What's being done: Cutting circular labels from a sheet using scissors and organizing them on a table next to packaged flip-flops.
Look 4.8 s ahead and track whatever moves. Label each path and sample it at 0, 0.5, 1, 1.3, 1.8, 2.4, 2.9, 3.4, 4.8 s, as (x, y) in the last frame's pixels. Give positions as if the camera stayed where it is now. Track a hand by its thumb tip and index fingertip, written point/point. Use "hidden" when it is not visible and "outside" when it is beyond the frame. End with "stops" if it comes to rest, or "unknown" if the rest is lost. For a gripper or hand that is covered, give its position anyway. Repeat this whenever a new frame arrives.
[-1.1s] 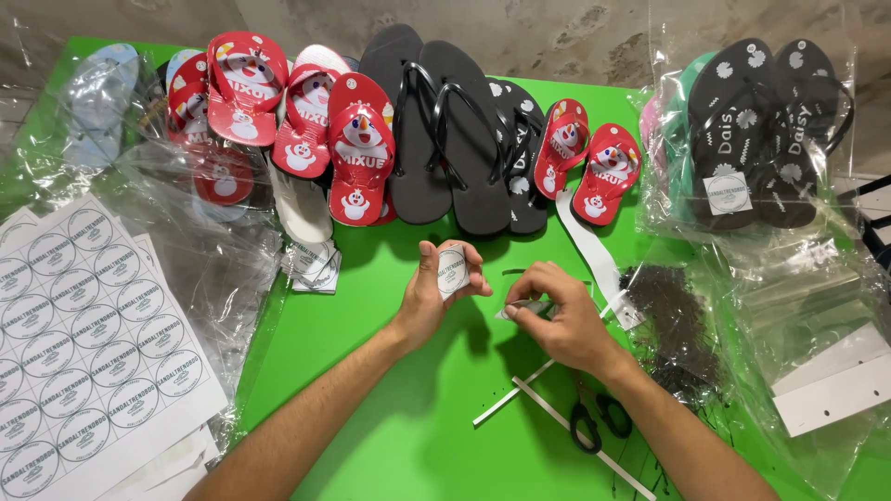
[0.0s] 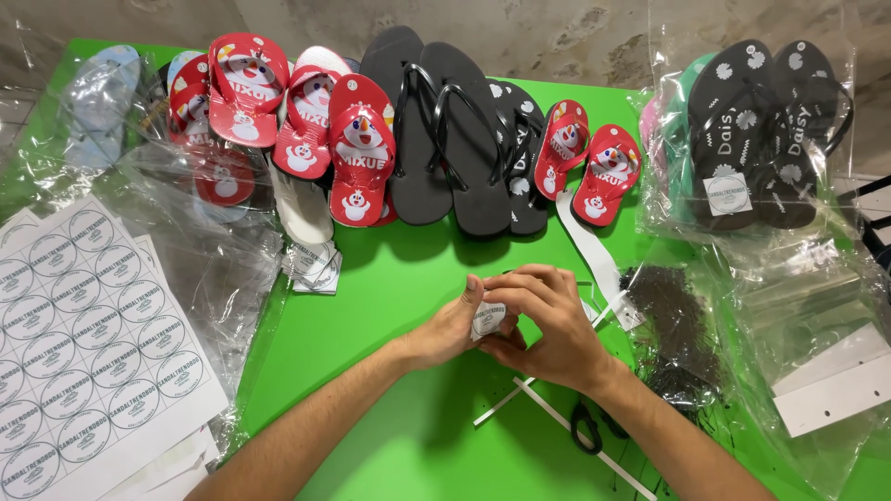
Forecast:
stack of cut paper labels: (487, 320) (479, 300) (477, 302) (477, 302) (482, 311) (474, 310) (468, 308) (454, 292) (356, 290)
small white cut label: hidden (555, 315) (566, 312) (563, 312) (500, 333) hidden hidden hidden hidden
left hand: (476, 275)/(525, 316) (472, 265)/(504, 295) (474, 263)/(507, 302) (459, 259)/(508, 304) (477, 264)/(516, 313) (470, 265)/(514, 313) (455, 253)/(511, 290) (429, 243)/(496, 266) (510, 330)/(509, 278)
right hand: (478, 334)/(482, 297) (540, 278)/(522, 269) (553, 328)/(569, 291) (553, 320)/(564, 287) (508, 323)/(512, 315) (467, 317)/(485, 297) (469, 323)/(469, 308) (456, 311)/(451, 294) (567, 176)/(568, 172)

